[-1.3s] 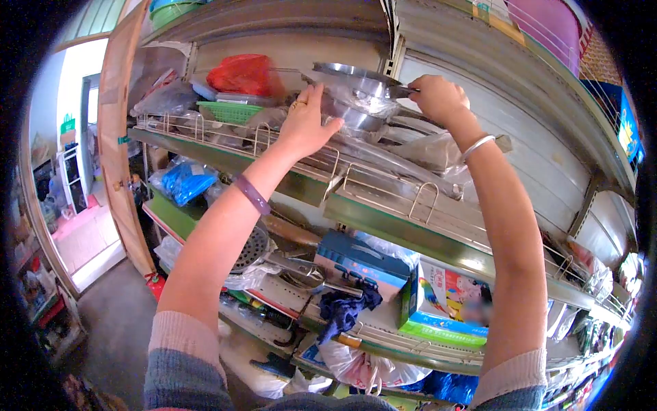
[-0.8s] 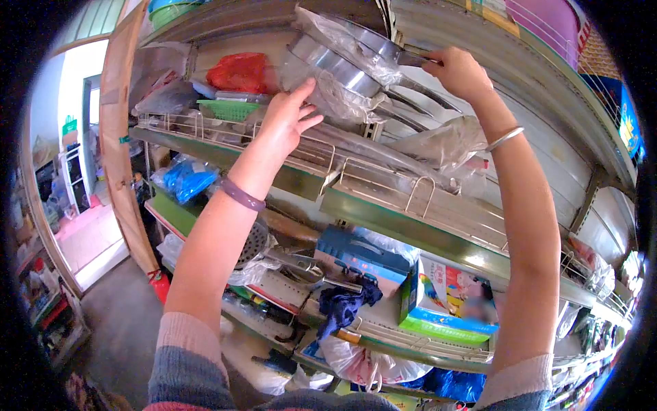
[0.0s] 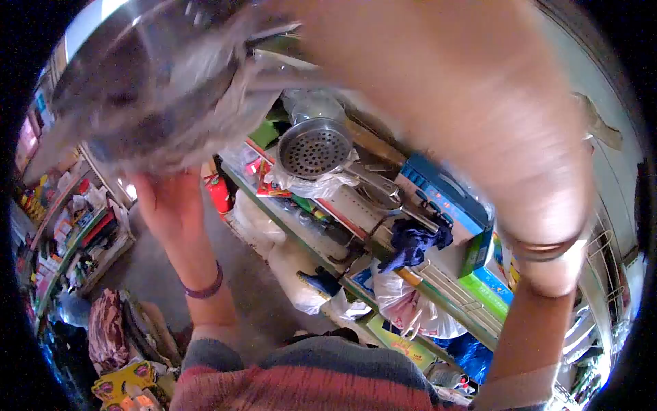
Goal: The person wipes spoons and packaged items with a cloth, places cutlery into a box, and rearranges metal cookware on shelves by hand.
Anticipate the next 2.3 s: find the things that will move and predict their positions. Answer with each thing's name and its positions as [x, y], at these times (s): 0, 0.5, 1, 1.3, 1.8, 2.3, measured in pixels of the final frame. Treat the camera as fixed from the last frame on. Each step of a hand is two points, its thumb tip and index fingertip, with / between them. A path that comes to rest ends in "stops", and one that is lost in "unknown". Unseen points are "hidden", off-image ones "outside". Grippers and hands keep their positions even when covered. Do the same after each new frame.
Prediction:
stack of plastic-wrapped steel strainer pans: [154, 87] [244, 110] [280, 83] [272, 88] [268, 92] [268, 93]
left hand: [131, 176]/[136, 139] [220, 146]/[224, 143] [257, 103]/[259, 108] [257, 113]/[256, 114] [257, 120]/[253, 116] [251, 116]/[233, 110]
right hand: [296, 24]/[303, 16] [300, 102]/[295, 93] [309, 74]/[311, 69] [302, 85]/[303, 78] [294, 84]/[291, 74] [278, 181]/[268, 167]

